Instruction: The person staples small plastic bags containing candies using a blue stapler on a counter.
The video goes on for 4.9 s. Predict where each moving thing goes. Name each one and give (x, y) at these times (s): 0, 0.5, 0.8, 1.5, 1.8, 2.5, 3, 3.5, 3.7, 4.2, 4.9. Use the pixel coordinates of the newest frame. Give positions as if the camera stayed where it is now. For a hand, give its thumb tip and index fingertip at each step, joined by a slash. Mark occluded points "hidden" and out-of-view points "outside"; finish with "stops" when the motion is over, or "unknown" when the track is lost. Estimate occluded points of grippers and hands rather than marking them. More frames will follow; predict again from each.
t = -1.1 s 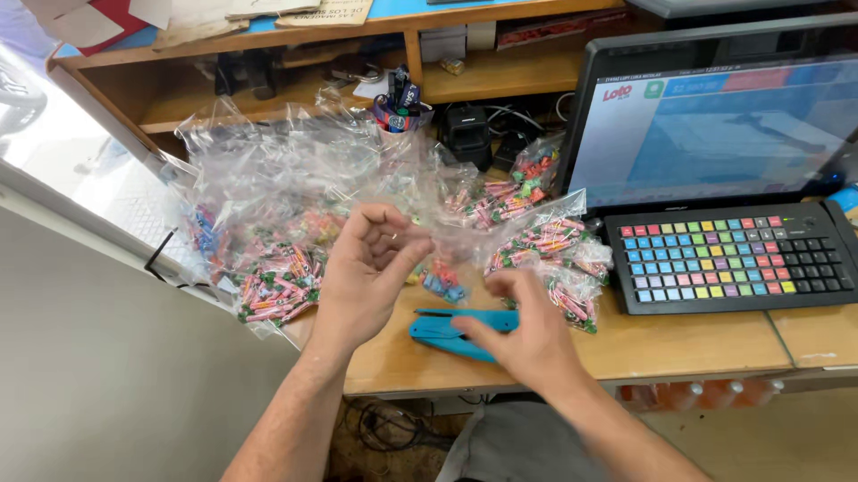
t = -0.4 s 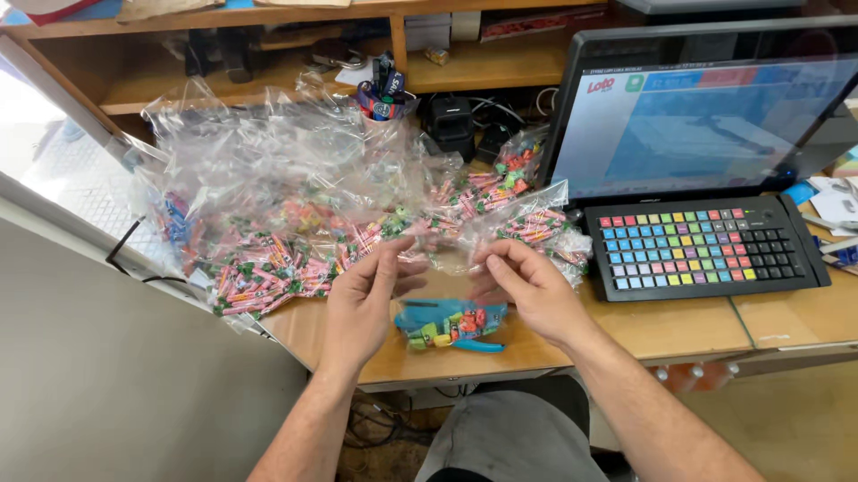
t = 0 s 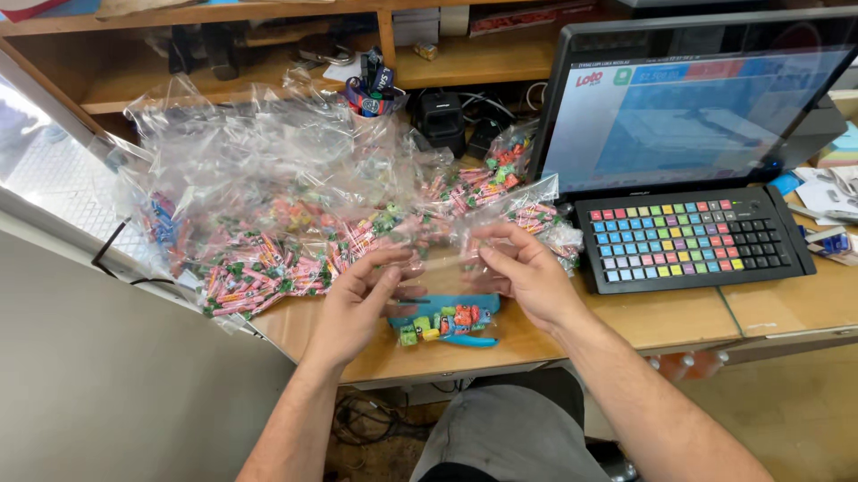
blue stapler: (445, 316) (445, 316) (445, 316) (445, 316) (445, 316) (428, 330) (508, 298) (510, 311) (513, 296) (543, 288) (430, 305)
small clear bag of multicolored candies: (444, 303) (443, 303) (442, 301) (442, 304) (442, 309) (351, 289) (439, 317) (456, 322) (444, 316) (413, 315) (399, 326)
left hand: (397, 272)/(410, 253) (387, 282)/(405, 267) (406, 287)/(388, 242) (380, 294)/(405, 298) (437, 285)/(422, 255) (346, 286)/(345, 277) (439, 309)/(448, 300) (453, 315)/(466, 305) (427, 313)/(433, 302) (386, 308)/(392, 297) (394, 305)/(398, 298)
right hand: (484, 249)/(476, 235) (487, 260)/(468, 248) (477, 275)/(472, 230) (495, 274)/(472, 263) (477, 283)/(471, 263) (420, 351)/(427, 302) (505, 307)/(496, 266) (507, 320)/(515, 287) (519, 310)/(503, 266) (558, 310)/(543, 263) (439, 323)/(442, 281)

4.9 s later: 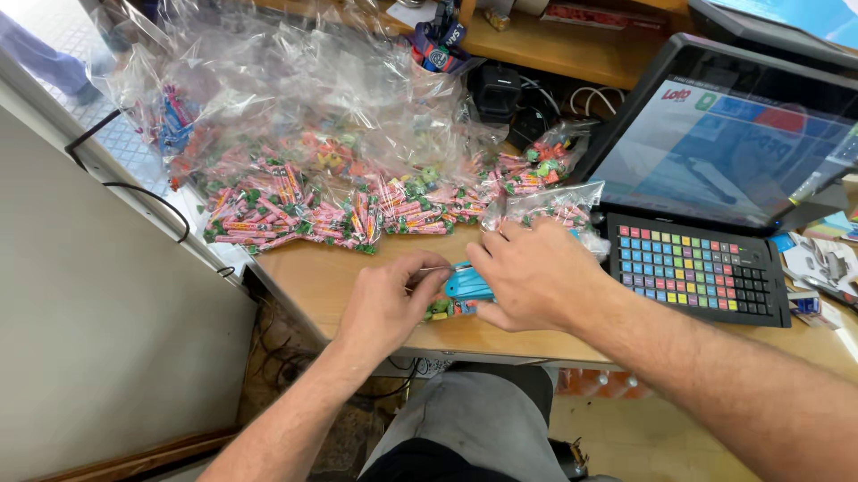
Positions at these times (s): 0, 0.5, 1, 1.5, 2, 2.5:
blue stapler: (485, 283) (538, 290) (602, 317) (605, 408) (592, 425) (574, 387)
small clear bag of multicolored candies: (445, 297) (475, 285) (476, 260) (501, 239) (633, 109) (597, 142)
left hand: (443, 275)/(448, 268) (478, 279)/(484, 269) (457, 247)/(460, 230) (497, 226)/(487, 221) (639, 86)/(631, 87) (485, 95)/(482, 73)
right hand: (478, 303)/(490, 261) (523, 307)/(530, 260) (591, 343)/(578, 289) (581, 419)/(583, 370) (564, 429)/(549, 413) (541, 404)/(553, 349)

